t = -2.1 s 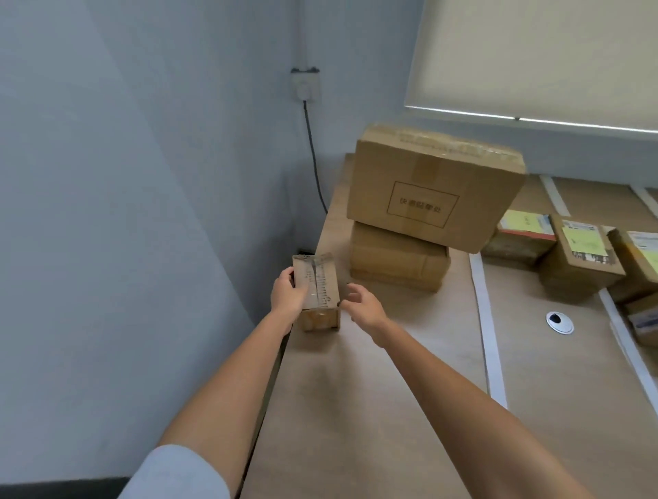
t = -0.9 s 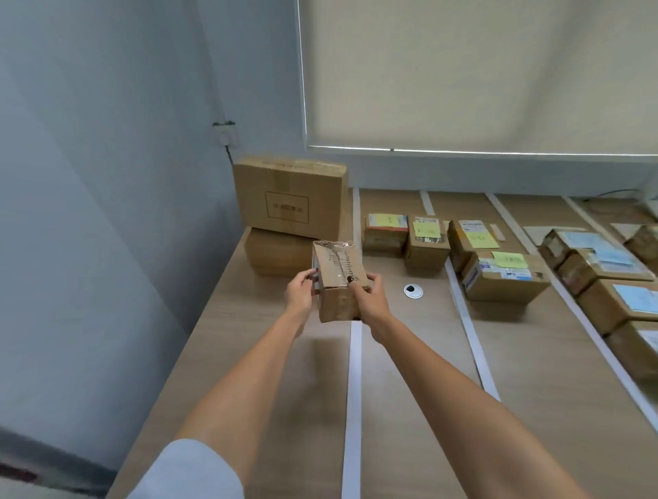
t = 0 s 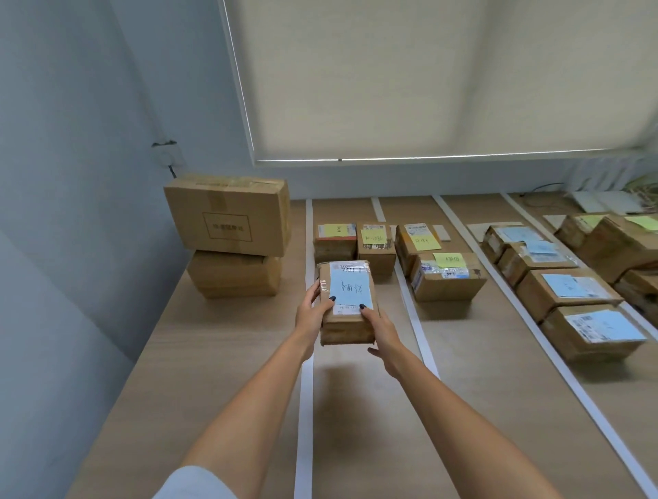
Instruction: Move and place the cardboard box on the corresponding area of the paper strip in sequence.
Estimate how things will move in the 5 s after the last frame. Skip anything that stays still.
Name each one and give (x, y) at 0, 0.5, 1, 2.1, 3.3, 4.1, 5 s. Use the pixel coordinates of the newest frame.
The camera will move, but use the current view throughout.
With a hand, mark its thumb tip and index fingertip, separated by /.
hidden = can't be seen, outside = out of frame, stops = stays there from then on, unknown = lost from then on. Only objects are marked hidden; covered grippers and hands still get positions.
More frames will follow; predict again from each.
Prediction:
small cardboard box with blue note: (347, 301) (351, 296) (354, 305) (457, 321) (452, 305) stops
left hand: (332, 297)/(322, 279) (335, 297)/(327, 274) (340, 300)/(329, 283) (452, 326)/(435, 309) (457, 251)/(444, 234) (377, 283)/(364, 257) (184, 241)/(176, 229)
right hand: (361, 307)/(362, 306) (363, 306)/(363, 302) (365, 310)/(367, 308) (477, 337)/(475, 325) (484, 268)/(483, 246) (400, 280)/(405, 256) (273, 246)/(289, 228)

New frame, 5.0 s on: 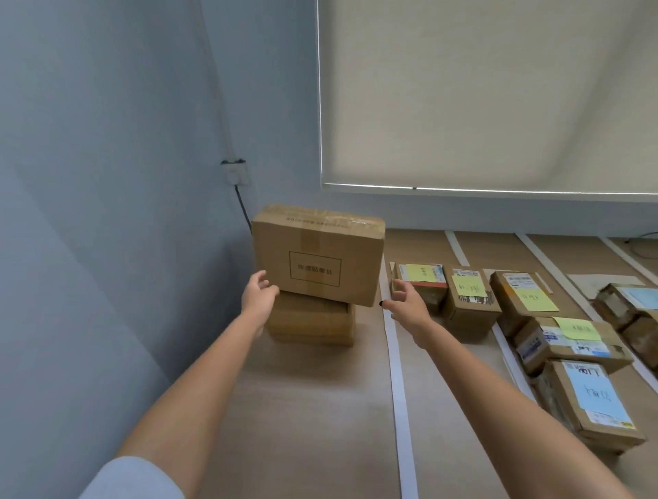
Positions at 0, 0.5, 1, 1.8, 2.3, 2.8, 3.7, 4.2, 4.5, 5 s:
large flat printed cardboard box with yellow-green note: (318, 255) (319, 253) (336, 234) (379, 283) (373, 266) (409, 292) (460, 360) (458, 369) (451, 369) (447, 370)
left hand: (274, 288)/(263, 271) (267, 274)/(255, 258) (261, 258)/(270, 251) (280, 237)/(300, 243) (310, 264)/(285, 246) (338, 284)/(335, 279) (415, 361)/(398, 342) (417, 376)/(402, 354) (411, 376)/(397, 353) (407, 376)/(394, 353)
right hand: (379, 303)/(392, 280) (357, 297)/(376, 272) (383, 267)/(398, 248) (481, 250)/(483, 241) (467, 269)/(477, 256) (499, 307)/(507, 287) (553, 366)/(553, 353) (540, 374)/(542, 362) (532, 377)/(538, 361) (525, 383)/(534, 365)

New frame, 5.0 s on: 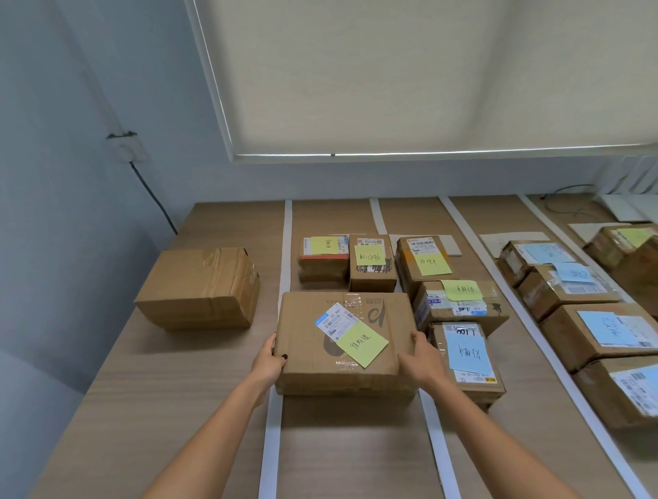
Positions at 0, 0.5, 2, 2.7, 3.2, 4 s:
large flat printed cardboard box with yellow-green note: (347, 342) (350, 343) (391, 345) stops
medium plain cardboard box with yellow-green note: (198, 288) (198, 288) (192, 286) (209, 321) (314, 443) (360, 485)
left hand: (282, 356)/(275, 333) (285, 356)/(277, 335) (139, 301)/(142, 297) (117, 282)/(123, 263) (218, 415)/(235, 415) outside/(269, 445)
right hand: (397, 350)/(412, 331) (396, 348)/(413, 331) (221, 291)/(240, 286) (256, 286)/(282, 253) (414, 412)/(402, 434) outside/(437, 451)

